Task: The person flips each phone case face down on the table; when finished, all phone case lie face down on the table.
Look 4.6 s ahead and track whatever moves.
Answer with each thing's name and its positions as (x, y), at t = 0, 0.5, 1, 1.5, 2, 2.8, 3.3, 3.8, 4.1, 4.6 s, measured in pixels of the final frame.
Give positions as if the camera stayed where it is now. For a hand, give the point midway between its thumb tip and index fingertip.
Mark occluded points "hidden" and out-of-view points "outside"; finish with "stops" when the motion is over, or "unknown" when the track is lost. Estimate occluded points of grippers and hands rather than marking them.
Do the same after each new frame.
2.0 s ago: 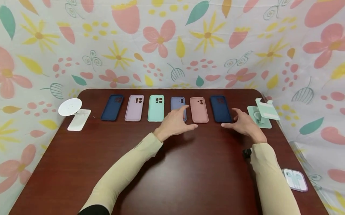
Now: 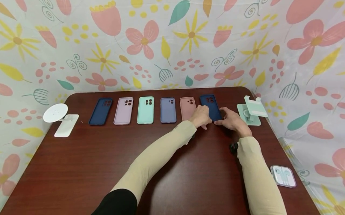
left hand: (215, 120) (217, 120) (222, 116) (217, 102) (216, 102) (214, 102) (211, 105) (215, 110) (215, 112) (215, 115)

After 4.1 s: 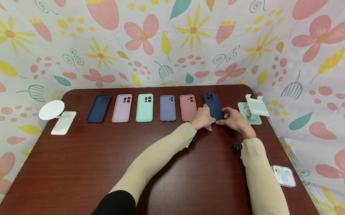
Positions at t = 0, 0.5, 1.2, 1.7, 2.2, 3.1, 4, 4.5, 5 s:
left hand: (215, 111) (216, 113) (218, 115) (206, 119) (192, 116) (191, 112) (199, 116) (194, 109) (190, 104)
right hand: (225, 116) (226, 116) (226, 114) (219, 110) (201, 114) (201, 113) (200, 111) (197, 113) (195, 114)

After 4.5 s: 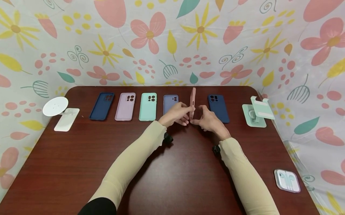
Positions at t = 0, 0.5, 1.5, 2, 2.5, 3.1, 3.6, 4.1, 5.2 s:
left hand: (198, 110) (194, 105) (194, 111) (196, 114) (195, 115) (199, 120) (188, 112) (173, 107) (173, 117)
right hand: (201, 114) (199, 115) (203, 116) (205, 116) (205, 116) (208, 115) (200, 112) (187, 113) (181, 115)

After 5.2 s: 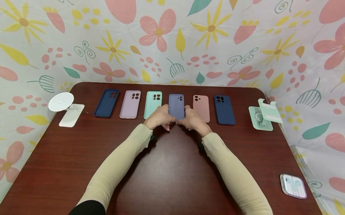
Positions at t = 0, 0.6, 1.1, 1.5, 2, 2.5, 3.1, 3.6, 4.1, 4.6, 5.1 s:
left hand: (179, 117) (179, 111) (181, 109) (180, 108) (180, 108) (180, 107) (182, 110) (184, 112) (180, 102) (177, 101) (176, 103)
right hand: (186, 115) (187, 113) (188, 112) (186, 110) (186, 109) (185, 108) (184, 108) (184, 109) (183, 111) (182, 112) (183, 114)

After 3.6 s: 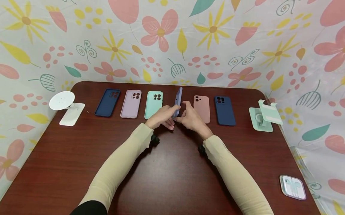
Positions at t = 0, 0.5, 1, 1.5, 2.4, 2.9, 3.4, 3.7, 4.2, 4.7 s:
left hand: (184, 113) (181, 103) (178, 101) (177, 103) (177, 110) stops

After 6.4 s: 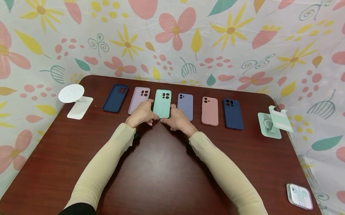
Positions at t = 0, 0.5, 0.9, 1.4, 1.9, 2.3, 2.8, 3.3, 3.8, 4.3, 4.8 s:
left hand: (162, 109) (163, 110) (165, 111) (167, 108) (167, 107) (170, 110) (169, 107) (165, 101) (162, 101) (160, 102) (162, 108)

